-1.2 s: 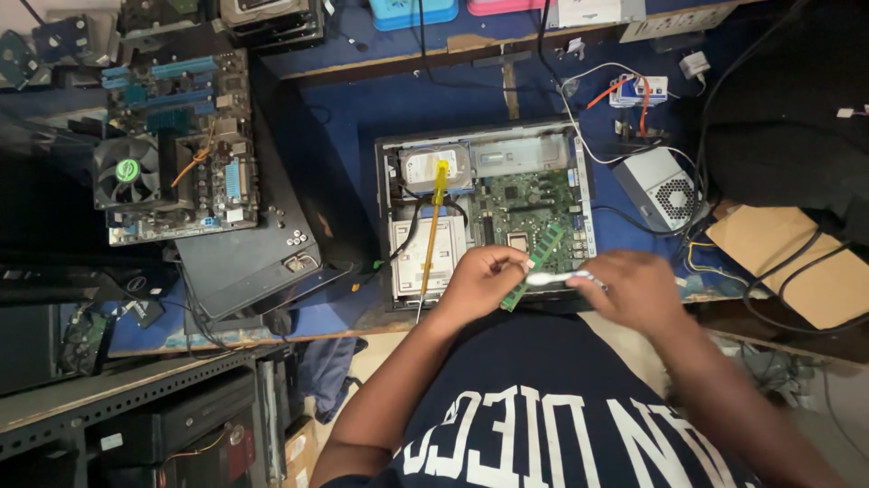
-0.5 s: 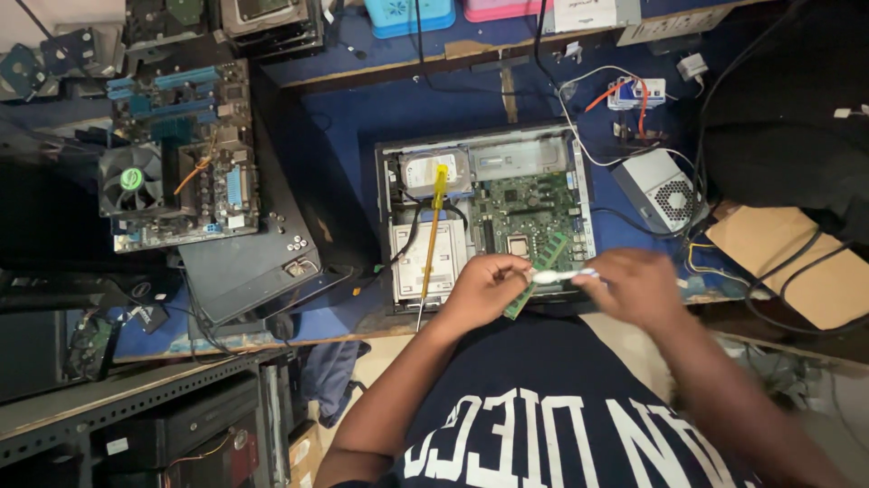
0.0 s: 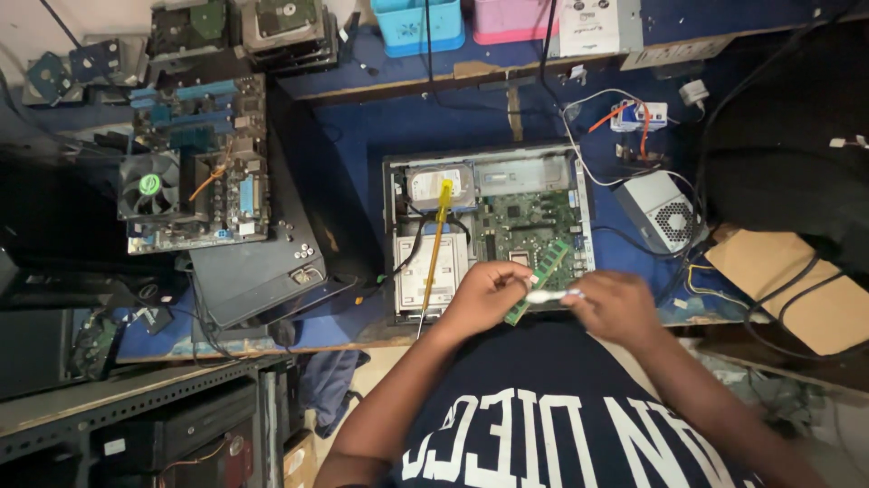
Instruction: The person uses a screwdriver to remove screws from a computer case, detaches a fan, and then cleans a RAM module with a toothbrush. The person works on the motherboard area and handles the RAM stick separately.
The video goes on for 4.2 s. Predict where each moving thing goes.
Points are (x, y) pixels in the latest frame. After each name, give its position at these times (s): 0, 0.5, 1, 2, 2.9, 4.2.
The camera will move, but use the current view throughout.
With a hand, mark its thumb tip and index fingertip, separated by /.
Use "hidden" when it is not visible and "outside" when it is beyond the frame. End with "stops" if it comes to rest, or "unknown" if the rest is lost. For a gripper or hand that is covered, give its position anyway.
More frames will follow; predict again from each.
green RAM stick: (538, 282) (544, 293) (545, 265) (562, 280) (558, 282) (507, 232)
white toothbrush: (563, 294) (585, 271) (573, 295) (607, 239) (589, 259) (554, 270)
left hand: (529, 285)/(537, 284) (532, 291)/(540, 287) (534, 275)/(541, 275) (551, 283)/(560, 283) (544, 285)/(555, 283) (519, 247)/(517, 239)
right hand: (568, 291)/(579, 289) (592, 270)/(595, 271) (574, 297)/(591, 295) (606, 248)/(613, 252) (592, 258)/(608, 258) (567, 282)/(572, 295)

